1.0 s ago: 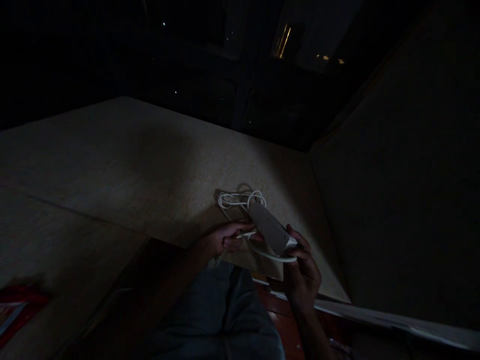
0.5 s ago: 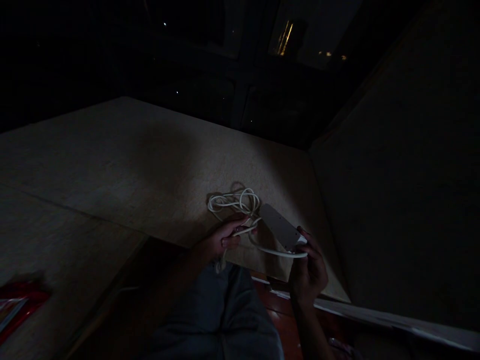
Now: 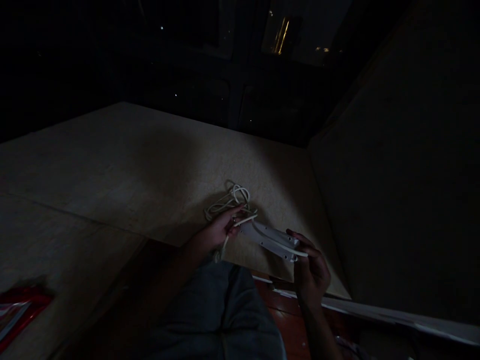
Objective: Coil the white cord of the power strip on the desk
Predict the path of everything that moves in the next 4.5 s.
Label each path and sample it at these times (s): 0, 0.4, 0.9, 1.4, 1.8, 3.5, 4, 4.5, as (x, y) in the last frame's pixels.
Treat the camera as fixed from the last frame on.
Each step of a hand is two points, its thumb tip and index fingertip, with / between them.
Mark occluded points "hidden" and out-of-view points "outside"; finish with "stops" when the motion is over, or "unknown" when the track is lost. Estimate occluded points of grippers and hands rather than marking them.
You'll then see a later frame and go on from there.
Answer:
white power strip with cord: (271, 240) (287, 234) (327, 218) (310, 222) (301, 243) (280, 234) (274, 238) (264, 257)
left hand: (245, 206)/(246, 214) (239, 210)/(236, 208) (188, 175)/(184, 173) (186, 194)/(182, 189) (194, 202)/(188, 201) (193, 196)/(190, 203) unknown
right hand: (302, 256)/(296, 253) (323, 231)/(320, 231) (349, 201)/(355, 200) (325, 193)/(323, 193) (304, 199)/(301, 199) (289, 199)/(288, 199) (270, 188)/(265, 188) (250, 200)/(243, 201)

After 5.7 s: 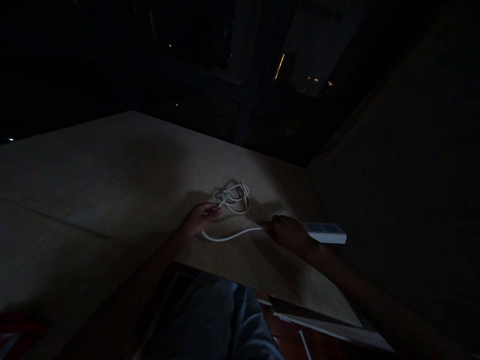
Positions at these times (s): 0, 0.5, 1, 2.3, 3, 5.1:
white power strip with cord: (319, 233) (306, 219) (304, 235) (306, 237) (321, 202) (259, 191)
left hand: (225, 211)/(222, 209) (223, 219)/(223, 215) (220, 215)/(218, 205) (220, 217)/(217, 214) (252, 226)/(260, 222) (266, 204)/(261, 200)
right hand: (268, 229)/(263, 227) (277, 243)/(268, 240) (283, 252)/(271, 248) (303, 236)/(305, 230) (319, 205)/(326, 197) (282, 231)/(279, 224)

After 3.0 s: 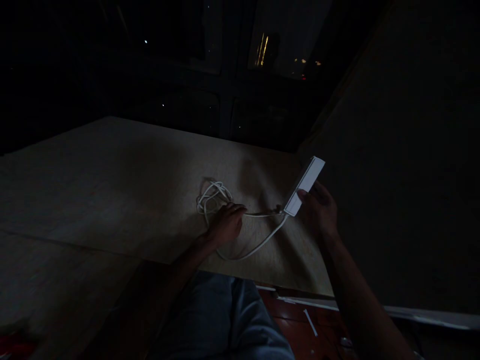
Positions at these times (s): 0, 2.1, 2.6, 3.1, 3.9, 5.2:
white power strip with cord: (304, 186) (247, 183) (241, 175) (245, 176) (246, 181) (241, 182)
left hand: (241, 219)/(248, 214) (254, 196)/(249, 191) (248, 189)/(250, 189) (255, 201)/(256, 200) (234, 226)/(232, 225) (232, 245)/(235, 234)
right hand: (301, 190)/(309, 180) (273, 219)/(270, 214) (297, 217)/(295, 217) (310, 206)/(304, 211) (241, 240)/(244, 226) (255, 207)/(245, 205)

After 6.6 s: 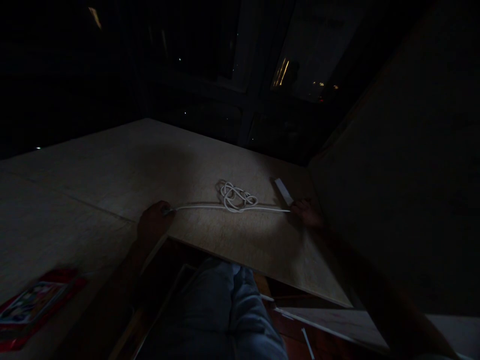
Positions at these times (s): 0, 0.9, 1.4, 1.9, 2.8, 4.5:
white power strip with cord: (283, 193) (285, 198) (290, 200) (295, 201) (311, 212) (257, 204)
right hand: (297, 213)/(289, 211) (291, 223)/(288, 220) unknown

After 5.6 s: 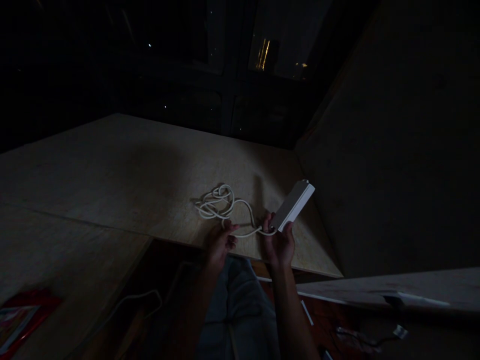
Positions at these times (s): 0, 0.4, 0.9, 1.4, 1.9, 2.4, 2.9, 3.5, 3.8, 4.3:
white power strip with cord: (293, 206) (269, 205) (247, 214) (244, 217) (243, 218) (249, 220) (249, 226) (239, 229) (236, 230) (213, 220)
left hand: (236, 224)/(232, 223) (239, 220)/(235, 216) (227, 217)/(230, 212) (227, 216)/(225, 213) (222, 220)/(218, 219) (224, 217)/(223, 219) (228, 225)/(232, 219) (228, 238)/(229, 217) (225, 239)/(228, 219) (206, 231)/(203, 217)
right hand: (289, 221)/(281, 216) (269, 224)/(272, 217) (254, 234)/(261, 218) (257, 237)/(258, 221) (257, 238)/(253, 216) (265, 238)/(259, 217) (269, 241)/(255, 221) (261, 221)/(254, 209) (261, 229)/(252, 225) (278, 212)/(275, 208)

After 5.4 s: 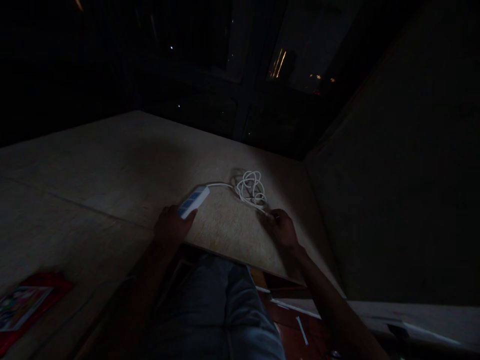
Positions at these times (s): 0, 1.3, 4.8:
white power strip with cord: (193, 202) (160, 202) (182, 201)
left hand: (195, 210)/(180, 210) (164, 213)/(149, 201) (185, 209)/(177, 198)
right hand: (266, 217)/(268, 215) (222, 218)/(217, 216) (290, 237)/(289, 234)

